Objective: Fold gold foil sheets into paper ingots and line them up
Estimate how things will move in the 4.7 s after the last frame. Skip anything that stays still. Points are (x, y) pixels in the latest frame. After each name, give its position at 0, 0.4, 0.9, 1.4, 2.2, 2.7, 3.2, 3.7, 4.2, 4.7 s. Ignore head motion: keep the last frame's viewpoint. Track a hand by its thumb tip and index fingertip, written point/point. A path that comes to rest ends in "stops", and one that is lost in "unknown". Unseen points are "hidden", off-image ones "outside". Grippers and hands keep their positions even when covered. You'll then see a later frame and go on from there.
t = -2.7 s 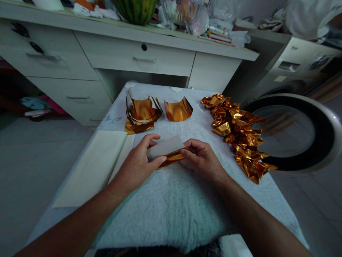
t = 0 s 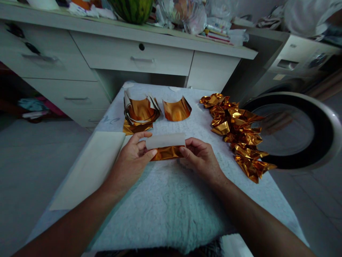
gold foil sheet with white backing: (166, 147) (165, 148) (166, 148) (165, 149) (167, 156) (167, 157) (168, 156) (168, 154) (167, 157) (174, 156)
left hand: (158, 149)/(152, 136) (157, 150)/(151, 139) (157, 151)/(152, 145) (162, 153)/(161, 137) (163, 155)/(166, 155) (163, 155)/(166, 155) (162, 155)/(166, 156) (163, 155)/(165, 150) (165, 158)/(167, 145) (172, 168)/(177, 164)
right hand: (178, 149)/(181, 151) (179, 150)/(178, 151) (179, 152)/(178, 153) (179, 153)/(176, 154) (176, 156)/(173, 159) (177, 156)/(173, 158) (177, 156)/(174, 158) (177, 155)/(175, 159) (177, 153)/(175, 148) (181, 154)/(178, 144)

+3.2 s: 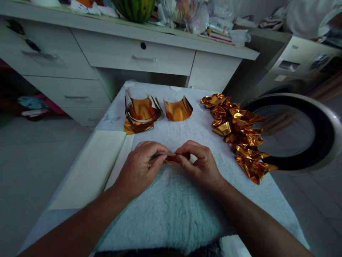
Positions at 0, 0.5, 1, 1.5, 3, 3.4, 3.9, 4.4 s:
left hand: (163, 155)/(167, 156) (164, 155)/(166, 150) (166, 158)/(168, 145) (173, 168)/(178, 164) (162, 155)/(161, 141) (157, 156)/(159, 146) (170, 166)/(177, 160) (171, 169)/(178, 160)
right hand: (178, 157)/(175, 158) (178, 155)/(177, 159) (178, 153)/(176, 148) (182, 154)/(179, 144) (183, 149)/(183, 145) (183, 152)/(181, 147) (184, 152)/(180, 147) (185, 151)/(183, 146)

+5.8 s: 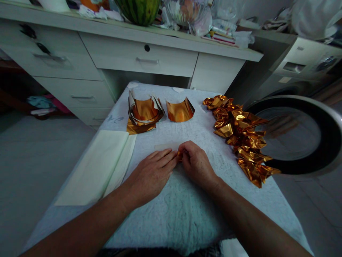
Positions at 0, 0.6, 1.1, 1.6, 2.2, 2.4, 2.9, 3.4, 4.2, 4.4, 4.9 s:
gold foil sheet with white backing: (177, 154) (170, 155) (168, 156) (169, 156) (170, 156) (171, 156) (172, 156) (174, 155) (168, 157) (167, 157) (170, 157)
left hand: (171, 169)/(180, 159) (164, 159)/(165, 162) (158, 162)/(161, 159) (160, 158)/(167, 159) (166, 160)/(166, 161) (164, 160)/(166, 160) (159, 163)/(167, 160) (157, 163)/(167, 160) (156, 170)/(166, 164) (153, 175)/(162, 168) (165, 161)/(167, 164)
right hand: (185, 154)/(179, 154) (179, 154)/(176, 157) (172, 157)/(177, 155) (167, 159)/(176, 154) (171, 158)/(177, 156) (168, 161)/(176, 155) (177, 160)/(181, 153) (188, 158)/(191, 148) (179, 159)/(175, 161) (178, 160)/(174, 160) (173, 160)/(174, 159)

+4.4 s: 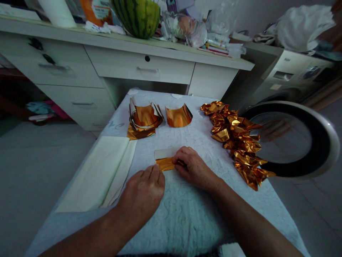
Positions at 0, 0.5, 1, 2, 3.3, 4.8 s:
left hand: (152, 180)/(161, 173) (164, 166)/(166, 169) (158, 167)/(165, 166) (163, 165)/(167, 162) (167, 172)/(173, 168) (169, 167)/(170, 170)
right hand: (177, 165)/(174, 165) (172, 165)/(173, 164) (181, 163)/(181, 157) (182, 163)/(180, 163) (180, 170)/(172, 170) (179, 166)/(181, 169)

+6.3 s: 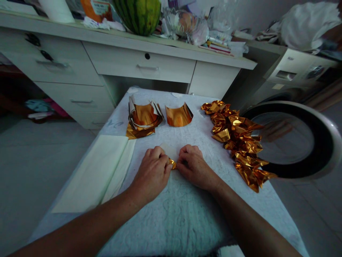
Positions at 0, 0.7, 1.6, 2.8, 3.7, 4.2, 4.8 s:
gold foil sheet with white backing: (172, 161) (172, 161) (170, 161) (170, 163) (171, 162) (168, 157) (171, 154)
left hand: (170, 163)/(169, 170) (168, 164)/(168, 169) (164, 166)/(169, 166) (166, 166)/(174, 165) (168, 166)/(175, 167) (160, 155)/(161, 140) (160, 154)/(162, 140)
right hand: (178, 164)/(180, 169) (179, 165)/(179, 167) (179, 165)/(179, 167) (174, 165)/(175, 145) (178, 164)/(180, 147) (175, 167)/(178, 152) (182, 161)/(183, 158)

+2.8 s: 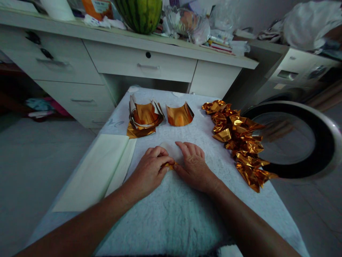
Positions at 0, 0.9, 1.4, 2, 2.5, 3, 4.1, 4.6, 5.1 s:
gold foil sheet with white backing: (170, 163) (172, 162) (169, 157) (172, 154) (177, 156) (179, 158) (184, 167) (184, 171) (184, 171)
left hand: (167, 166)/(174, 165) (169, 166)/(176, 167) (160, 154)/(162, 139) (160, 154)/(163, 139) (157, 166)/(174, 151) (163, 166)/(179, 158) (177, 179)/(187, 173) (177, 178)/(179, 180) (175, 175)/(177, 181)
right hand: (175, 164)/(176, 144) (178, 164)/(181, 146) (176, 167)/(179, 152) (182, 160)/(183, 158) (188, 149)/(195, 143) (189, 150)/(194, 143) (188, 156)/(180, 149) (188, 159)/(185, 161) (188, 181)/(183, 176)

